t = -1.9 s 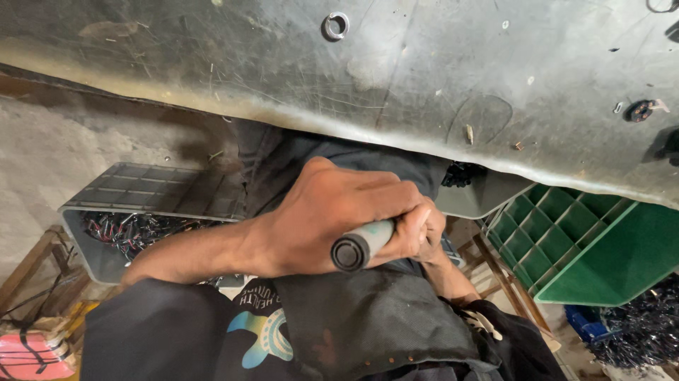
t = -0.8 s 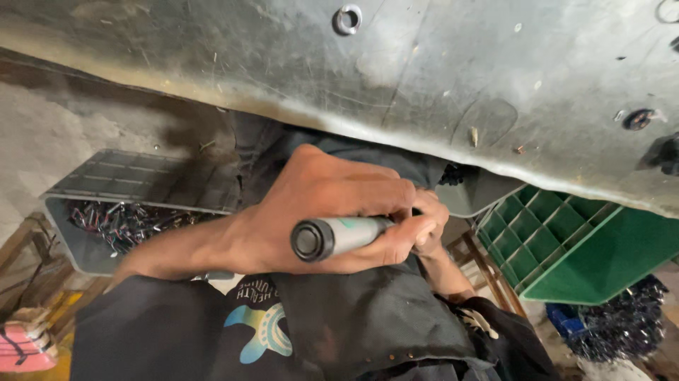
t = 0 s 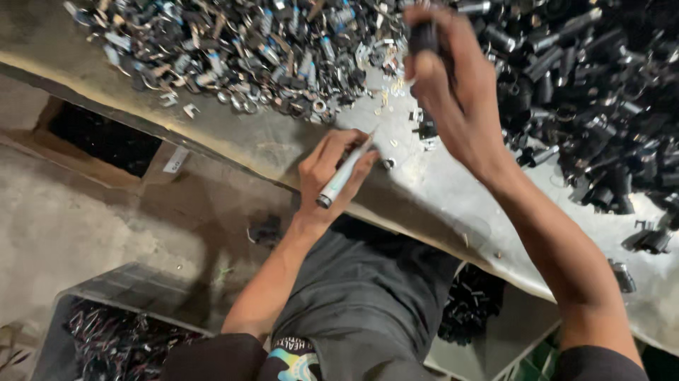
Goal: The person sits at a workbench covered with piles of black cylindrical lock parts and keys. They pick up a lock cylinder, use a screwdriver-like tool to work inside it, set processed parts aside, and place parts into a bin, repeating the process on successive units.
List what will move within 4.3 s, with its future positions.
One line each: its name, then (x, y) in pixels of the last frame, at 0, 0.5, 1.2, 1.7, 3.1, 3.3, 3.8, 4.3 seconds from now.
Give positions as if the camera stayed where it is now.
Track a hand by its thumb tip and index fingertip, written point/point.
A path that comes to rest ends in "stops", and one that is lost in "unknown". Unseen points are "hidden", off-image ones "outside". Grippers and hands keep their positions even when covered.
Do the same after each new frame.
silver screwdriver: (345, 173) (346, 167) (358, 180) (372, 170) (307, 19) (247, 8) (391, 158) (419, 191)
black lock housing: hidden hidden (473, 206) (489, 200) hidden hidden hidden hidden
black lock cylinder: (428, 125) (428, 125) (428, 125) (428, 125) (428, 125) (428, 125) (444, 182) (483, 220)
bunch of black-headed keys: hidden hidden hidden hidden hidden hidden (435, 152) (472, 208)
left hand: (374, 155)/(361, 139) (372, 152)/(363, 139) (381, 169)/(385, 142) (398, 188)/(406, 155) (355, 39)/(347, 2) outside (413, 168)/(417, 145) (455, 217)/(464, 175)
right hand: (418, 53)/(412, 30) outside (463, 203)/(481, 186) (476, 209)/(498, 193) (478, 252)/(465, 224) (427, 154)/(439, 112) (447, 195)/(466, 173) (484, 220)/(501, 199)

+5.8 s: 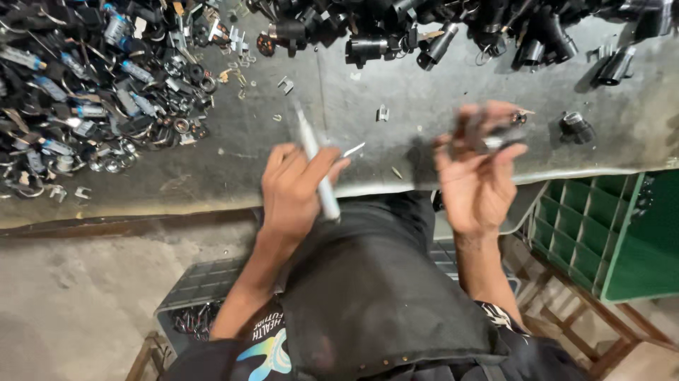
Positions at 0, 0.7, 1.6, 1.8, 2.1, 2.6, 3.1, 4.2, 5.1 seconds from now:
silver screwdriver: (316, 164) (346, 170) (356, 176) (357, 179) (351, 188) (355, 193) (361, 192) (367, 179) (367, 158)
black lock cylinder: (499, 138) (393, 152) (387, 181) (383, 183) (389, 183) (385, 176) (386, 173) (385, 158) (385, 132)
bunch of black-headed keys: (346, 155) (340, 114) stops
left hand: (345, 161)/(339, 152) (346, 178)/(339, 150) (370, 179)/(366, 156) (371, 179)/(366, 157) (350, 197)/(354, 173) (355, 206)/(356, 174) (361, 204)/(359, 178) (366, 184)/(369, 173) (368, 161)/(370, 159)
right hand: (515, 142)/(502, 115) (405, 171)/(407, 138) (374, 197)/(381, 165) (376, 198)/(373, 170) (371, 193)/(372, 178) (378, 178)/(375, 169) (377, 176)/(377, 163) (381, 153)/(382, 152) (384, 127)/(385, 129)

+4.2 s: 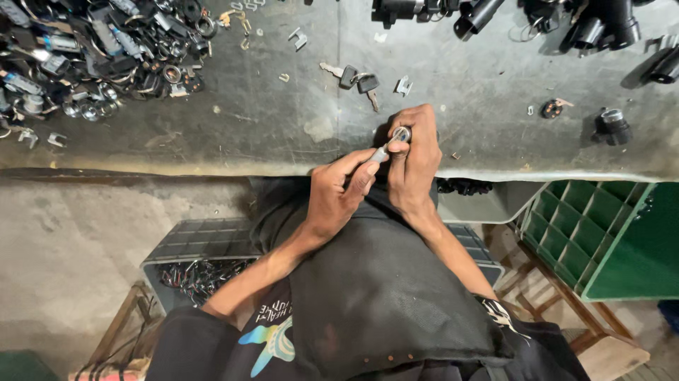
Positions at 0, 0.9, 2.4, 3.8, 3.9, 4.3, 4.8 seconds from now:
silver screwdriver: (377, 158) (380, 133) (340, 142) (247, 70) (247, 65) (253, 100) (124, 159)
black lock cylinder: (401, 137) (405, 108) (367, 126) (362, 96) (361, 94) (366, 93) (370, 104)
left hand: (375, 163)/(380, 151) (381, 138)/(382, 135) (340, 149)/(329, 149) (243, 70)/(263, 86) (247, 69)/(264, 83) (274, 93)/(258, 93) (129, 133)/(122, 127)
right hand: (397, 131)/(397, 129) (404, 101)/(405, 103) (366, 130)/(363, 124) (353, 94)/(358, 95) (351, 92)/(357, 95) (353, 90)/(358, 93) (362, 105)/(362, 102)

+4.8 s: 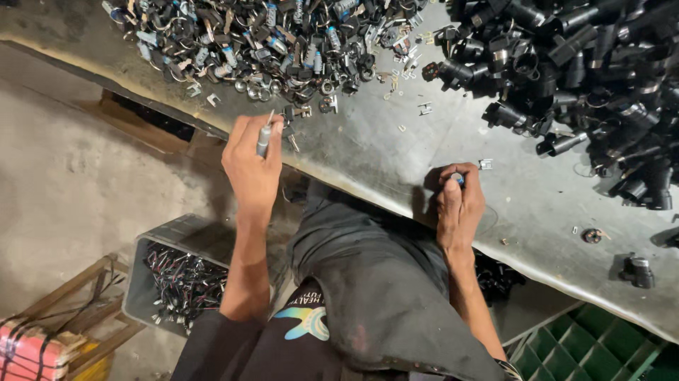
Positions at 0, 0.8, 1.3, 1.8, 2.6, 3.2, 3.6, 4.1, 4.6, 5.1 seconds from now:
silver screwdriver: (263, 141) (295, 143) (355, 196) (405, 213) (394, 216) (389, 224) (354, 183) (361, 240) (363, 228) (375, 236)
black lock cylinder: (455, 181) (458, 188) (445, 207) (443, 205) (422, 214) (439, 227) (451, 247) (429, 265) (416, 271) (404, 276)
bunch of black-headed keys: (291, 119) (291, 119) (377, 199) (426, 204) (410, 208) (419, 221) (428, 225) hidden hidden hidden
left hand: (279, 125)/(276, 120) (320, 135)/(304, 125) (386, 190)/(381, 180) (411, 208)/(422, 196) (398, 208)/(407, 202) (414, 232)/(414, 217) (366, 193)/(366, 157) (355, 240)/(381, 216) (384, 243)/(383, 207) (383, 244)/(400, 235)
right hand: (451, 179)/(446, 178) (445, 188)/(450, 175) (432, 204)/(444, 190) (440, 207)/(440, 189) (410, 213)/(426, 198) (425, 240)/(452, 212) (437, 261)/(451, 228) (417, 265)/(419, 249) (416, 283)/(401, 258) (400, 284)/(394, 264)

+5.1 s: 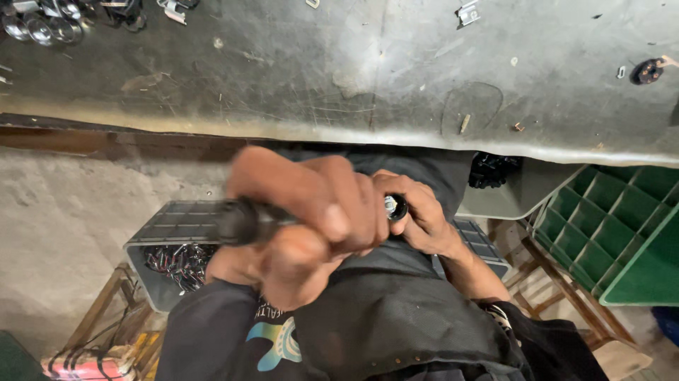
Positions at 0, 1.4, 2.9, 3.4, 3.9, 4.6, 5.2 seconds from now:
silver screwdriver: (271, 219) (358, 177) (23, 244) (114, 150) (323, 62) outside (310, 127)
black lock housing: hidden hidden hidden outside (501, 185) hidden hidden
black lock cylinder: hidden hidden hidden hidden outside outside (358, 98)
left hand: (281, 238)/(332, 188) (390, 199)/(395, 184) outside/(16, 242) (129, 145)/(162, 146) (351, 53)/(344, 36) outside (364, 100)/(347, 58)
right hand: (390, 221)/(377, 195) (381, 221)/(380, 204) outside outside (496, 194)/(502, 173) (552, 137)/(560, 136) (444, 36)/outside

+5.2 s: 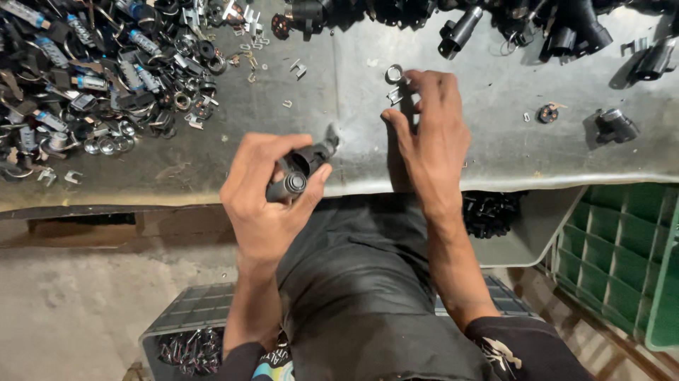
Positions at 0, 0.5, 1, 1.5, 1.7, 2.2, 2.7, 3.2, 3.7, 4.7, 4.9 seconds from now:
silver screwdriver: (284, 188) (294, 156) (281, 149) (285, 150) (285, 151) (289, 154) (286, 155) (330, 182) (291, 171) (304, 151) (301, 159)
black lock cylinder: (307, 162) (297, 142) (281, 137) (282, 134) (281, 134) (288, 133) (292, 137) (350, 171) (386, 150) (485, 122) (440, 145)
bunch of black-headed keys: (330, 141) (323, 137) (318, 133) (320, 132) (319, 130) (323, 131) (324, 133) (347, 151) (371, 170) (357, 132) (352, 94)
black and copper contact disc: (281, 25) (281, 25) (271, 13) hidden hidden hidden hidden hidden hidden hidden hidden
left hand: (324, 166)/(304, 139) (320, 144)/(300, 126) (308, 139)/(285, 125) (309, 138)/(288, 126) (309, 137)/(288, 127) (313, 137)/(288, 135) (312, 137)/(286, 131) (361, 179)/(349, 146) (326, 152)/(319, 140) (361, 135)/(362, 109) (339, 145)/(338, 125)
right hand: (386, 116)/(408, 78) (388, 96)/(375, 68) (301, 68)/(279, 16) (235, 20)/outside (208, 18)/outside outside (149, 10)/outside (358, 199)/(368, 126) (383, 162)/(369, 124) (518, 125)/(490, 103) (454, 163)/(442, 120)

